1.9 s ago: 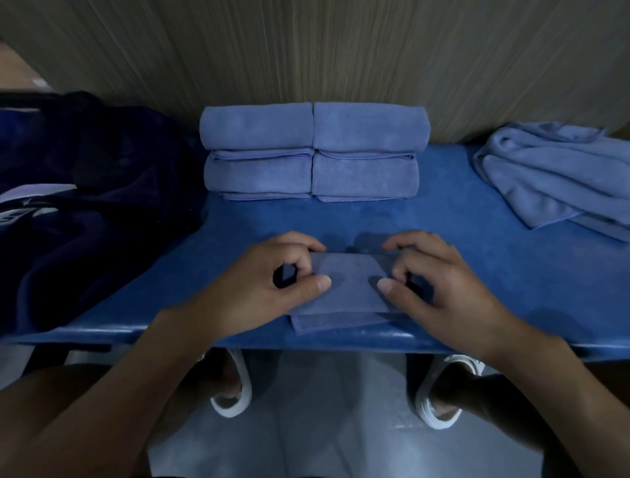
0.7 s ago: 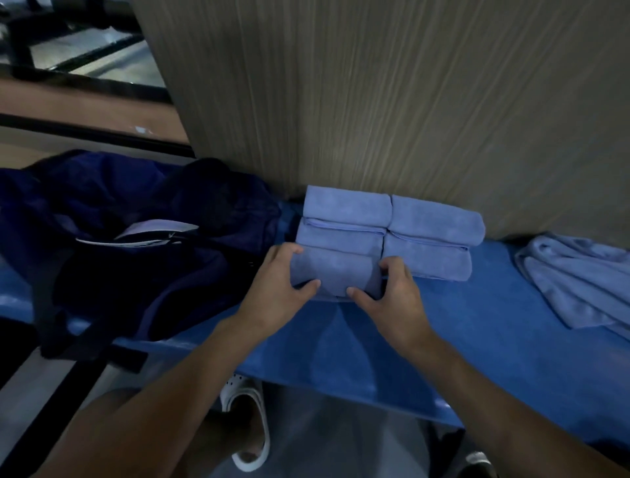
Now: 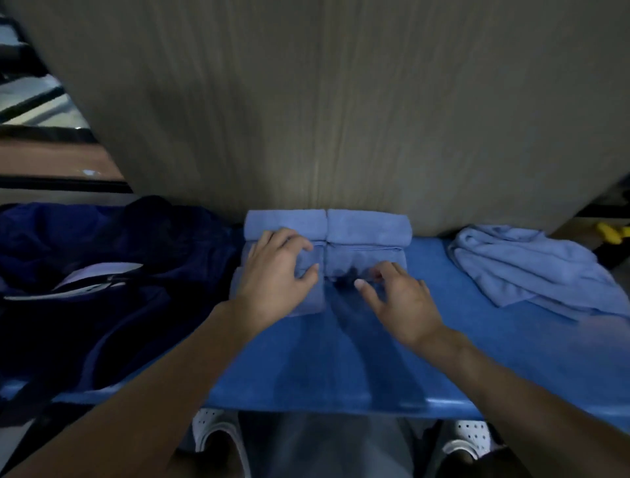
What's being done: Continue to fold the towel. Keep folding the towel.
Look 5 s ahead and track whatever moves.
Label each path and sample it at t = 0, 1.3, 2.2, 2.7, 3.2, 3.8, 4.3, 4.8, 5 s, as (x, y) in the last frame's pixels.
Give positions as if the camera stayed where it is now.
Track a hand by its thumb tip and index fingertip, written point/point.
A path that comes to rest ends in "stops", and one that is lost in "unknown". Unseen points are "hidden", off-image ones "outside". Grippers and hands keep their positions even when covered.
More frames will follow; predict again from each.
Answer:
blue microfiber towel: (537, 268) (563, 215) outside (521, 359) (476, 358) (491, 335) (509, 282) (447, 356) (444, 358)
left hand: (315, 264)/(307, 253) (504, 190)/(522, 194) (587, 152)/(606, 153) (504, 352)/(476, 349) (434, 311)/(417, 319) (441, 252)/(443, 249) (375, 159)/(397, 152) (351, 325)/(365, 326) (371, 320)/(355, 340)
right hand: (359, 280)/(371, 281) (611, 185)/(593, 170) outside (609, 352)/(616, 363) (569, 357)/(589, 339) (600, 307)/(604, 305) outside (563, 369)/(560, 362) (551, 372)/(556, 366)

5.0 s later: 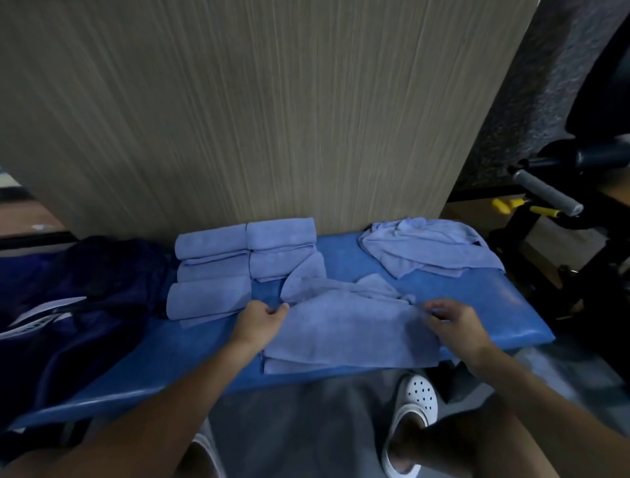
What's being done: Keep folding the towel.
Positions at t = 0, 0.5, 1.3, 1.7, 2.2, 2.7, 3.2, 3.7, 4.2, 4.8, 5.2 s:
blue microfiber towel: (346, 325) (349, 306) (340, 254) (346, 262) (349, 268) (365, 297) (367, 218) (345, 316) (343, 333) stops
left hand: (285, 306)/(267, 323) (269, 249)/(278, 253) (218, 164)/(221, 156) (218, 182)/(218, 171) (233, 207)/(237, 204) (251, 205)/(250, 214) (245, 174)/(251, 186) (267, 315)/(268, 335) (296, 313)/(299, 316) (289, 298)/(292, 289) (287, 287)/(293, 276)
right hand: (426, 319)/(423, 312) (444, 275)/(438, 267) (464, 178)/(465, 159) (465, 191)/(468, 195) (474, 195)/(488, 207) (491, 205)/(496, 218) (492, 190)/(492, 200) (439, 340)/(444, 349) (392, 317)/(390, 307) (401, 288)/(398, 284) (401, 280)/(397, 277)

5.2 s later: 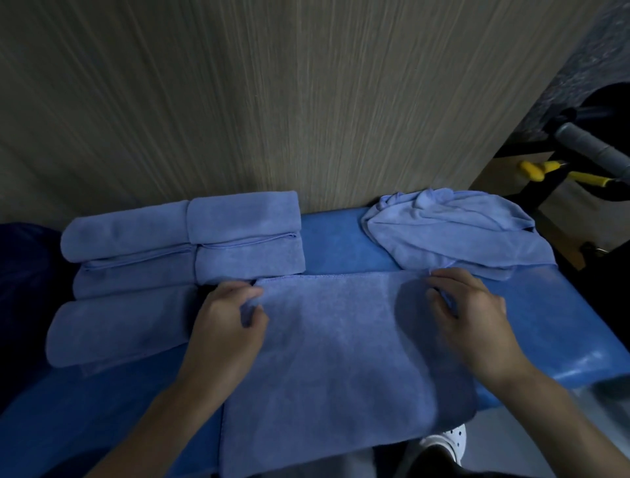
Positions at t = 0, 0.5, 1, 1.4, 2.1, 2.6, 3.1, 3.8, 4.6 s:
blue microfiber towel: (345, 365) (347, 367) (347, 371) (349, 367) hidden hidden hidden hidden outside
left hand: (255, 303)/(264, 285) (249, 317)/(256, 310) (258, 309)/(259, 317) (254, 293)/(246, 301) unknown
right hand: (430, 290)/(422, 285) (438, 312)/(439, 313) (432, 305)/(435, 309) (457, 290)/(462, 293) unknown

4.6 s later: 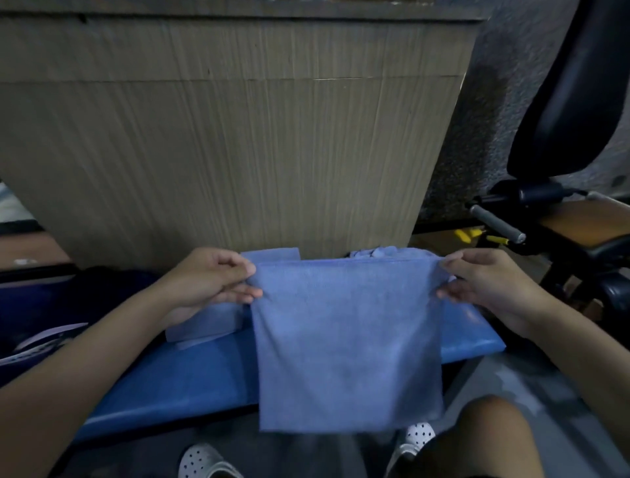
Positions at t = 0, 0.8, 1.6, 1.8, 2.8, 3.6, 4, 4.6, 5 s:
blue microfiber towel: (348, 343) (333, 359) (333, 340) (332, 339) (334, 334) (330, 339) (330, 339) (333, 340) (325, 348)
left hand: (255, 270)/(254, 274) (248, 390)/(246, 393) (271, 311)/(271, 317) (272, 308)/(270, 316) (304, 313)/(303, 308) (327, 347)/(328, 322) (302, 344)/(296, 315) (303, 337)/(300, 313) (308, 346)/(311, 329)
right hand: (440, 261)/(438, 270) (424, 389)/(426, 398) (393, 312)/(390, 317) (391, 313)/(391, 319) (384, 301)/(391, 305) (338, 340)/(341, 323) (361, 334)/(366, 321) (365, 337)/(372, 322) (362, 339)/(368, 330)

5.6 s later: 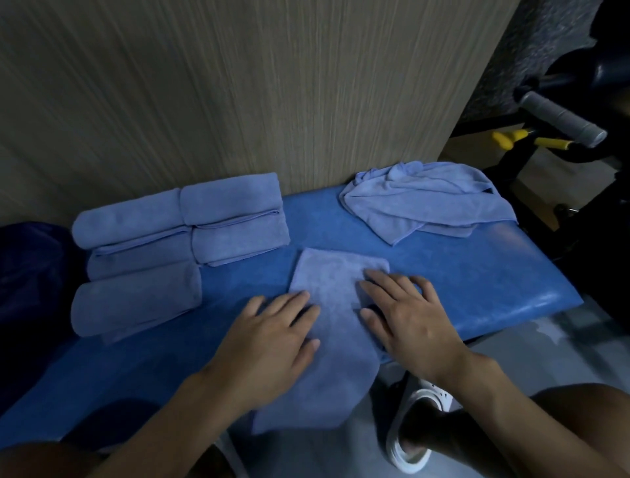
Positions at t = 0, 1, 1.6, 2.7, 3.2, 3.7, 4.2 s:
blue microfiber towel: (330, 337) (317, 327) (319, 324) (323, 333) (323, 331) (321, 327) (315, 328)
left hand: (312, 339)/(310, 314) (282, 280)/(268, 285) (276, 266)/(277, 250) (273, 305)/(274, 299) (295, 297)/(282, 262) (291, 293)/(285, 257) (300, 310)/(289, 306)
right hand: (364, 309)/(364, 289) (341, 272)/(350, 271) (349, 261)/(352, 252) (366, 299)/(357, 290) (348, 293)/(349, 262) (348, 289)/(358, 271) (345, 279)/(362, 288)

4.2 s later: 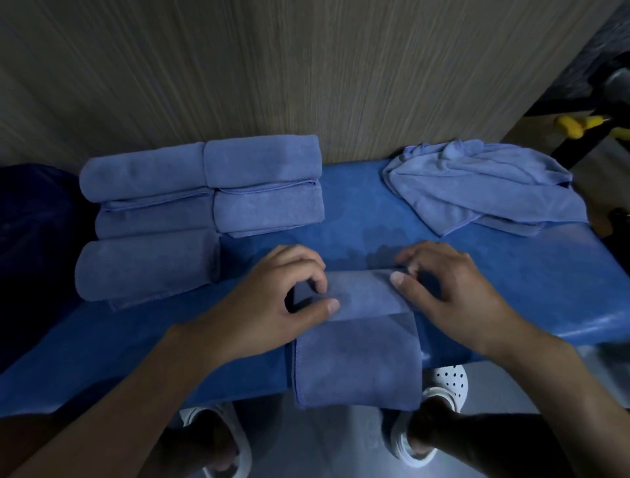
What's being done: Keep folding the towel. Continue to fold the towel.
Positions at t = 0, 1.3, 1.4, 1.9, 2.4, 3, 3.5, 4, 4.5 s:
blue microfiber towel: (356, 330) (350, 289) (351, 294) (357, 304) (311, 278) (264, 251) stops
left hand: (336, 303)/(322, 296) (328, 311)/(317, 280) (332, 300)/(313, 290) (332, 327)/(344, 276) (209, 272)/(199, 238) (184, 297)/(184, 255) (207, 255)/(209, 257) (422, 187)/(409, 192) (403, 191)/(400, 202)
right hand: (393, 273)/(411, 285) (377, 301)/(400, 277) (384, 288)/(406, 291) (386, 323)/(401, 275) (340, 288)/(356, 249) (294, 249)/(312, 215) (324, 232)/(340, 215) (496, 171)/(496, 165) (498, 155)/(502, 166)

